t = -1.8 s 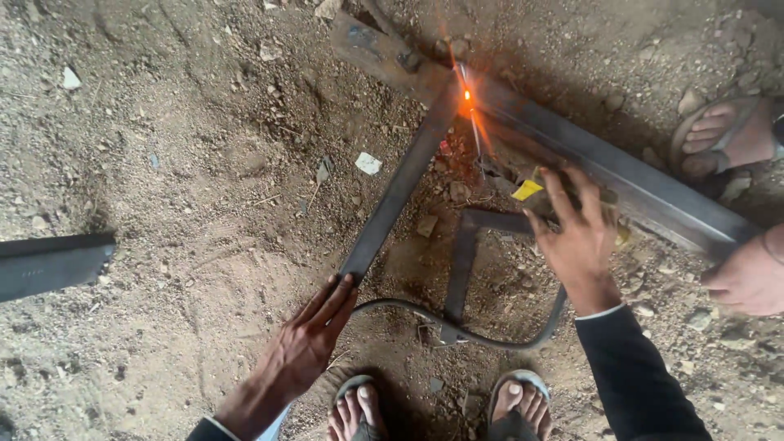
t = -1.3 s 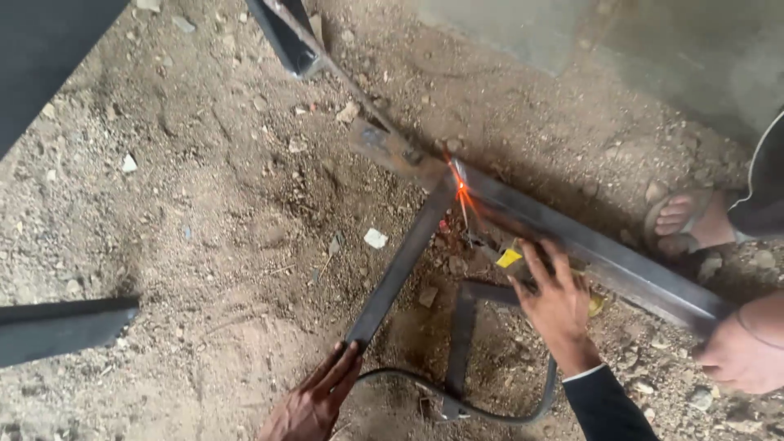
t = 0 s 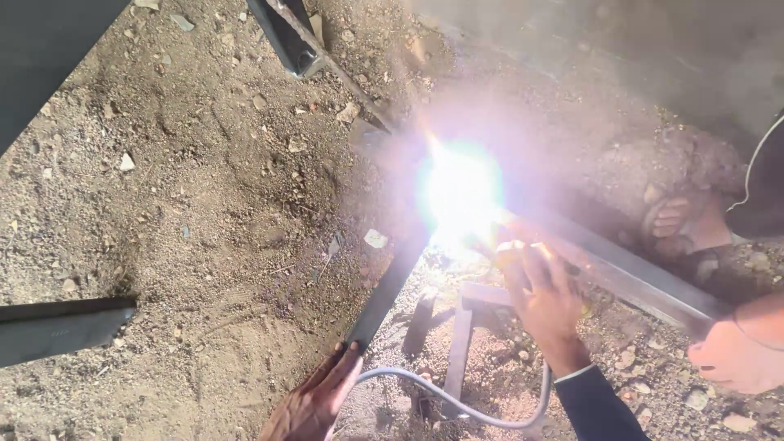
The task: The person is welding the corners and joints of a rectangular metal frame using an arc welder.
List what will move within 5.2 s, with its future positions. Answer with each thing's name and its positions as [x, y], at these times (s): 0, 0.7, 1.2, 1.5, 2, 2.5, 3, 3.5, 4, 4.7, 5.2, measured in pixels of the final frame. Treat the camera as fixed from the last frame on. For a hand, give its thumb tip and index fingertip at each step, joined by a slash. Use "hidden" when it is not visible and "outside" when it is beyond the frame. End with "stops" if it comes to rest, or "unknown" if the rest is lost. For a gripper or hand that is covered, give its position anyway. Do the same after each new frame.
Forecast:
left hand: [352, 404]/[359, 347] [326, 391]/[358, 356] [320, 380]/[360, 361] [321, 389]/[358, 354] [317, 381]/[359, 361] [340, 396]/[357, 351] [318, 383]/[360, 360] [322, 387]/[359, 358] [324, 382]/[359, 357] [318, 380]/[360, 361] [318, 390]/[360, 355]

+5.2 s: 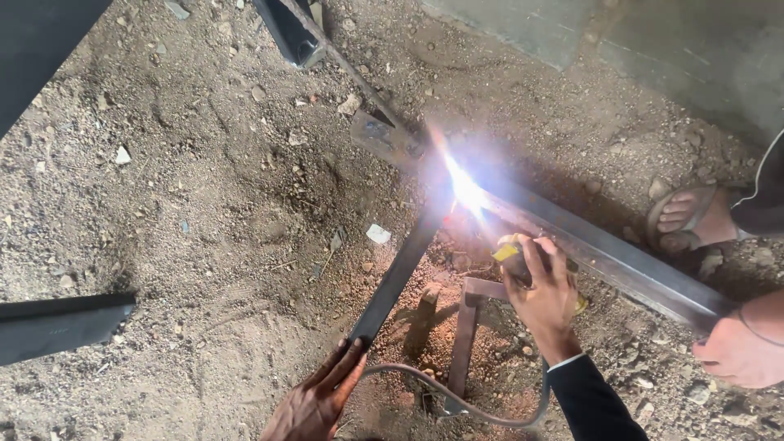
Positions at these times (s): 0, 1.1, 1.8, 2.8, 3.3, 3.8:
black and yellow electrode holder: [522, 262] [523, 261] [521, 262] [622, 420] outside hidden
black welding cable: [453, 397] [453, 397] [453, 397] [458, 394] outside outside
left hand: [322, 387]/[364, 352] [321, 388]/[363, 351] [329, 386]/[361, 353] [331, 403]/[368, 361] outside outside
right hand: [506, 268]/[524, 239] [505, 264]/[524, 240] [504, 270]/[526, 241] outside/[637, 382] outside unknown

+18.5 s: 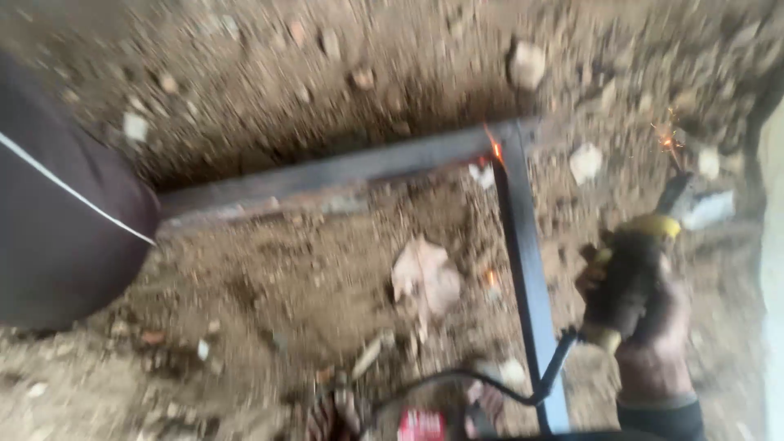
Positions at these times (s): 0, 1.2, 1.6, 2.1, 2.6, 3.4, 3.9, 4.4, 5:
black and yellow electrode holder: [635, 263] [708, 63] [636, 114] [612, 110] [592, 135] [596, 128] [608, 132] [603, 130] [596, 138]
black welding cable: [456, 374] [575, 287] [583, 303] [546, 342] [540, 320] [541, 306] [539, 302] [543, 293] [541, 291]
left hand: [342, 432]/[341, 433] [580, 289]/[563, 356] [565, 292]/[575, 360] [537, 339]/[524, 396] [529, 318]/[522, 366] [528, 307]/[533, 357] [527, 300]/[520, 356] [530, 290]/[527, 349] [530, 287]/[524, 346]
right hand: [636, 266]/[613, 239] [706, 76]/[701, 44] [639, 105]/[628, 106] [612, 102]/[598, 102] [593, 128]/[581, 130] [596, 119]/[581, 121] [593, 124]/[581, 120] [592, 126]/[576, 121] [588, 132]/[575, 130]

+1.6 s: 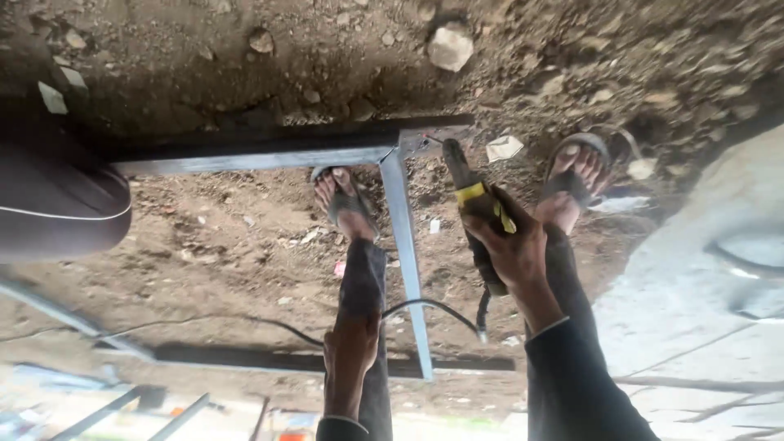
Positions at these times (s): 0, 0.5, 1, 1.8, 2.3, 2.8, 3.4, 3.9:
black and yellow electrode holder: [478, 214] [464, 202] [455, 201] [453, 203] [458, 212] [457, 208] [456, 206] [450, 203]
black welding cable: [392, 310] [385, 304] [379, 298] stops
left hand: [377, 308]/[365, 340] [374, 306]/[356, 329] [371, 298]/[352, 323] stops
right hand: [471, 218]/[498, 186] [455, 206]/[477, 170] [444, 209]/[467, 176] [445, 207]/[461, 176] stops

